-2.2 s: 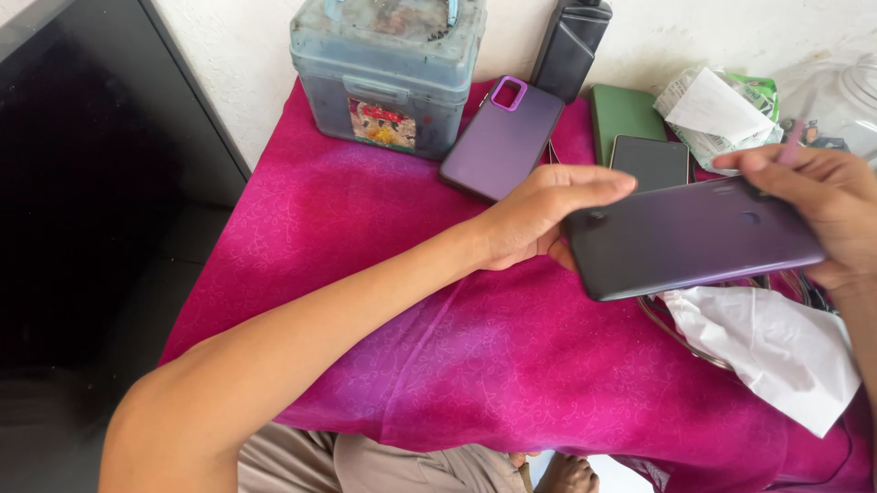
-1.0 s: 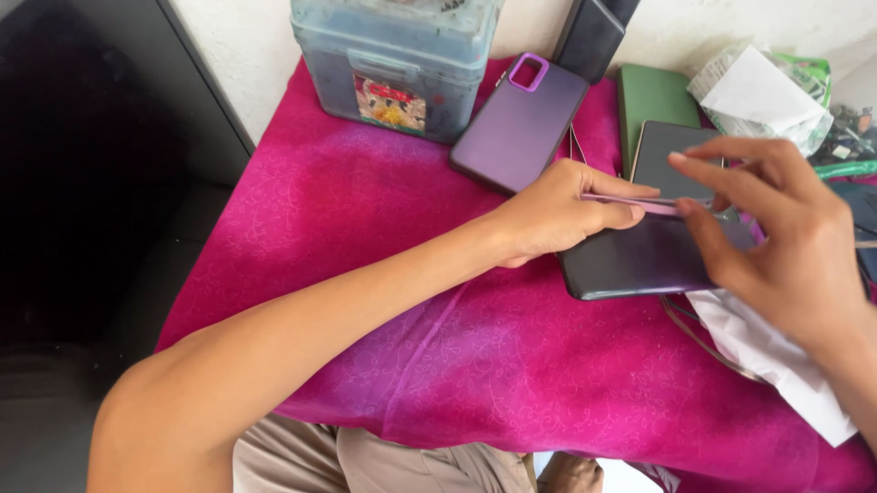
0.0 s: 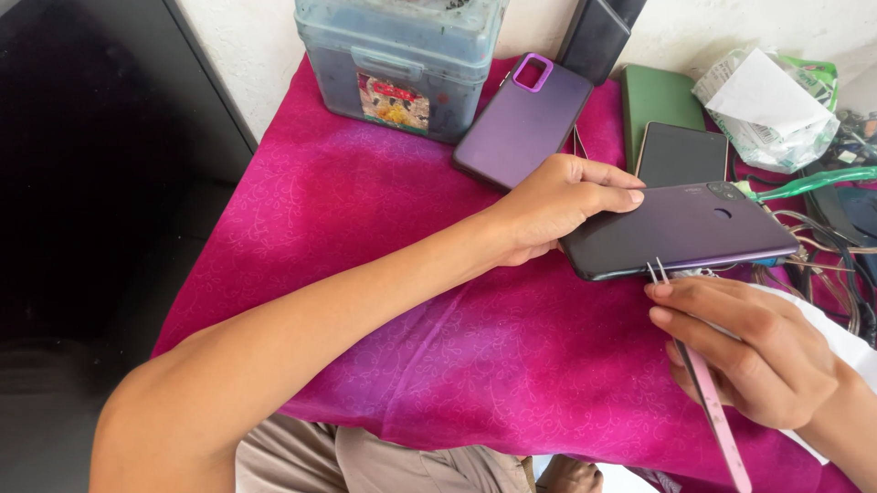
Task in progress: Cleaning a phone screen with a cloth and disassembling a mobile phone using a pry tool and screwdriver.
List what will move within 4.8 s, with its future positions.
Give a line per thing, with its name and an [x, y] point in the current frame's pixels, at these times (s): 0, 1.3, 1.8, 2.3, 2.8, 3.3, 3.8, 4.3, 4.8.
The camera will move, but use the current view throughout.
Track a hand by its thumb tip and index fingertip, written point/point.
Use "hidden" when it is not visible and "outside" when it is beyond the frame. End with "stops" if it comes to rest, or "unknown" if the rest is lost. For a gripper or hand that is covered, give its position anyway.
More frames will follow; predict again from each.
smartphone: [678, 231] [681, 218] [682, 205] [683, 213] [679, 210] [676, 221] [678, 209] [683, 203] [685, 221]
purple phone back cover: [678, 230] [681, 217] [682, 204] [683, 212] [679, 209] [676, 220] [678, 208] [683, 202] [685, 219]
pink tweezers: [704, 383] [729, 372] [772, 363] [745, 367] [765, 348] [704, 384] [760, 337] [761, 361] [739, 384]
left hand: [640, 198]/[652, 194] [652, 204]/[659, 183] [651, 195]/[657, 185] [647, 199]/[655, 185] [648, 198]/[659, 189] [648, 204]/[655, 190] [650, 194]/[656, 179] [651, 189]/[655, 169] [648, 198]/[658, 179]
right hand: [668, 343]/[664, 311] [679, 316]/[681, 308] [701, 297]/[694, 287] [690, 318]/[678, 302] [700, 299]/[687, 290] [659, 323]/[648, 315] [684, 299]/[677, 288] [687, 308]/[686, 293] [682, 330]/[683, 317]

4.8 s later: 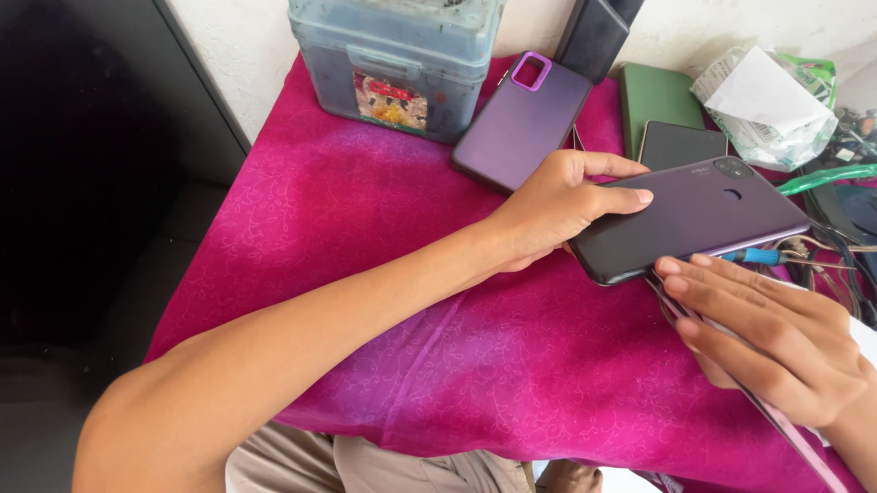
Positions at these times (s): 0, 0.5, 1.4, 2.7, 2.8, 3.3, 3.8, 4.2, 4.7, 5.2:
smartphone: [687, 220] [687, 219] [684, 208] [692, 217] [692, 217] [692, 220] [691, 217] [686, 211] [677, 211] [687, 201]
purple phone back cover: [687, 219] [687, 217] [684, 206] [692, 216] [693, 216] [692, 218] [691, 216] [686, 209] [677, 210] [687, 200]
pink tweezers: [745, 386] [738, 381] [740, 384] [725, 350] [735, 340] [756, 318] [793, 307] [825, 281] [820, 277] [821, 297]
left hand: [650, 198]/[659, 179] [646, 197]/[660, 179] [641, 189]/[654, 168] [649, 197]/[661, 175] [648, 198]/[662, 175] [651, 198]/[662, 173] [647, 198]/[662, 171] [645, 194]/[663, 165] [621, 195]/[654, 161] [610, 173]/[646, 164]
right hand: [686, 331]/[688, 319] [691, 321]/[679, 313] [700, 354]/[712, 330] [666, 304]/[690, 295] [676, 286]/[695, 275] [690, 268]/[707, 267] [734, 260]/[750, 251] [758, 247]/[779, 236] [747, 250]/[773, 230] [745, 254]/[786, 245]

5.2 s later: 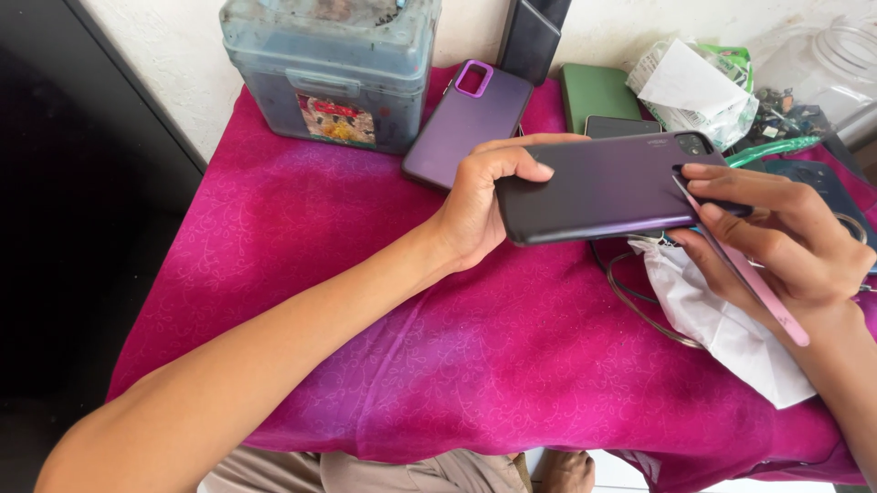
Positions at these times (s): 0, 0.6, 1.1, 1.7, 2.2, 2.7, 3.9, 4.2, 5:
smartphone: [617, 188] [607, 152] [584, 150] [575, 158] [583, 177] [574, 189] [573, 263] [569, 269] [564, 292]
purple phone back cover: [617, 186] [631, 148] [605, 146] [588, 157] [584, 176] [564, 193] [583, 270] [581, 276] [580, 300]
pink tweezers: [741, 264] [691, 251] [643, 265] [673, 296] [714, 321] [731, 314] [713, 345] [701, 330] [733, 315]
left hand: [544, 168]/[578, 156] [570, 149]/[565, 139] [541, 128]/[559, 129] [509, 122]/[529, 144] [512, 126]/[513, 131] [507, 129]/[505, 131] [582, 162]/[604, 153] [584, 168]/[605, 162] [604, 186]/[629, 191]
right hand: [674, 232]/[707, 220] [650, 208]/[675, 199] [611, 223]/[630, 211] [638, 261]/[640, 248] [659, 266]/[663, 263] [663, 274]/[684, 266] [646, 307]/[666, 305] [644, 295]/[663, 286] [676, 243]/[655, 221]

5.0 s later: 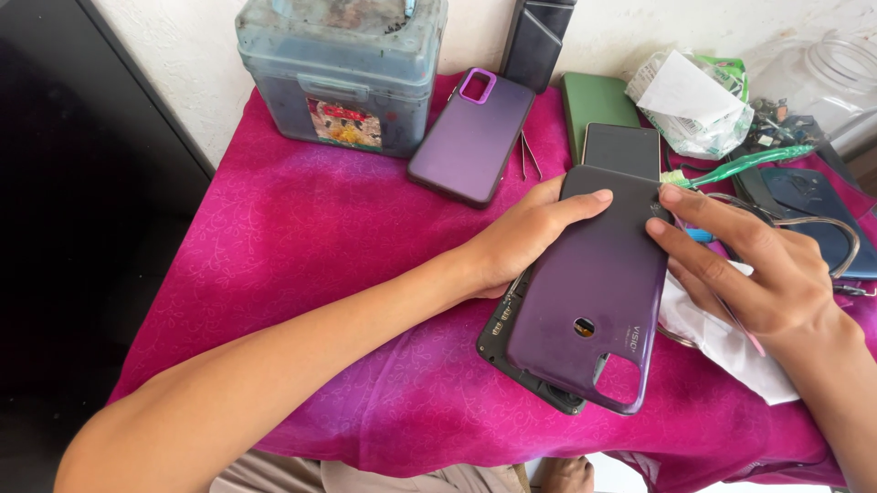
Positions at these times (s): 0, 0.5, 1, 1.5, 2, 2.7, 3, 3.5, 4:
smartphone: [567, 293] [578, 295] [592, 292] [590, 289] [590, 210] [649, 254] [632, 281] [542, 176] [563, 204]
purple phone back cover: [592, 285] [772, 88] [529, 135] stops
pink tweezers: [733, 315] [789, 169] [731, 204] [741, 206] [808, 232] [798, 186] [798, 203] [647, 300] [737, 239]
left hand: [607, 189]/[631, 195] [617, 199]/[615, 214] [631, 260]/[624, 213] [629, 254]/[621, 208] [574, 168]/[548, 137] [622, 197]/[644, 231] [628, 245]/[635, 240] [530, 109]/[540, 119] [560, 142]/[570, 153]
right hand: [677, 245]/[657, 223] [804, 144]/[800, 161] [659, 230]/[646, 229] [661, 185]/[642, 189] [727, 192]/[706, 196] [727, 162]/[786, 176] [733, 151]/[751, 188] [603, 296]/[645, 303] [716, 221]/[724, 199]

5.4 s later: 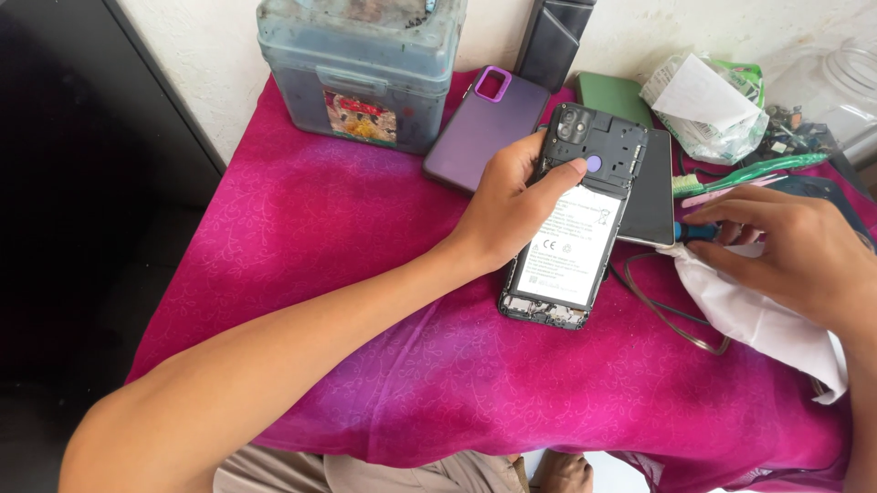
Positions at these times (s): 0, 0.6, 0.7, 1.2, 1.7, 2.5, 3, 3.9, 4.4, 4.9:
blue screwdriver: [696, 231] [695, 234] [705, 226] [846, 135] [753, 40] [743, 68] [739, 86] [737, 75] [740, 86] [741, 93]
left hand: [586, 162]/[593, 166] [592, 162]/[598, 168] [592, 162]/[596, 170] [600, 164]/[607, 155] [599, 169]/[613, 140] [600, 167]/[611, 121] [597, 170]/[598, 105] [603, 176]/[607, 121] [602, 174]/[602, 109] [602, 176]/[602, 111]
right hand: [696, 250]/[688, 222] [731, 211]/[709, 218] [747, 195]/[723, 205] [845, 124]/[826, 120] [704, 31]/[684, 54] [699, 63]/[702, 65] [663, 82]/[685, 77] [702, 72]/[723, 24] [724, 91]/[756, 50] [733, 92]/[739, 63]

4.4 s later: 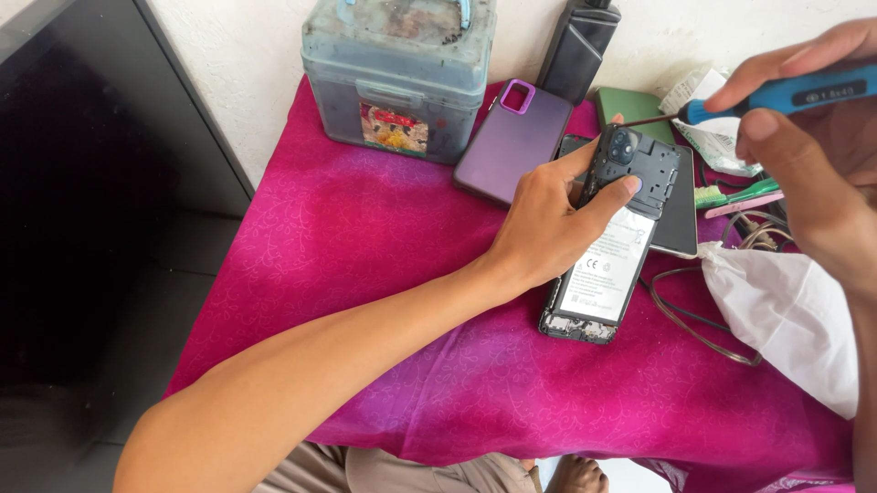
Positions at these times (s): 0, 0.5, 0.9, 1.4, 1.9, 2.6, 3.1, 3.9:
left hand: [632, 181]/[629, 118] [632, 183]/[629, 120] [633, 183]/[629, 122] [631, 184]/[630, 123] [633, 183]/[631, 124] [629, 181]/[636, 143] [631, 181]/[640, 160] [630, 180]/[638, 143]
right hand: [759, 101]/[791, 63] [762, 102]/[765, 74] [806, 101]/[811, 61] [836, 97]/[811, 77] [847, 97]/[776, 146] [805, 100]/[785, 80] [848, 88]/[817, 53] [753, 86]/[768, 53]

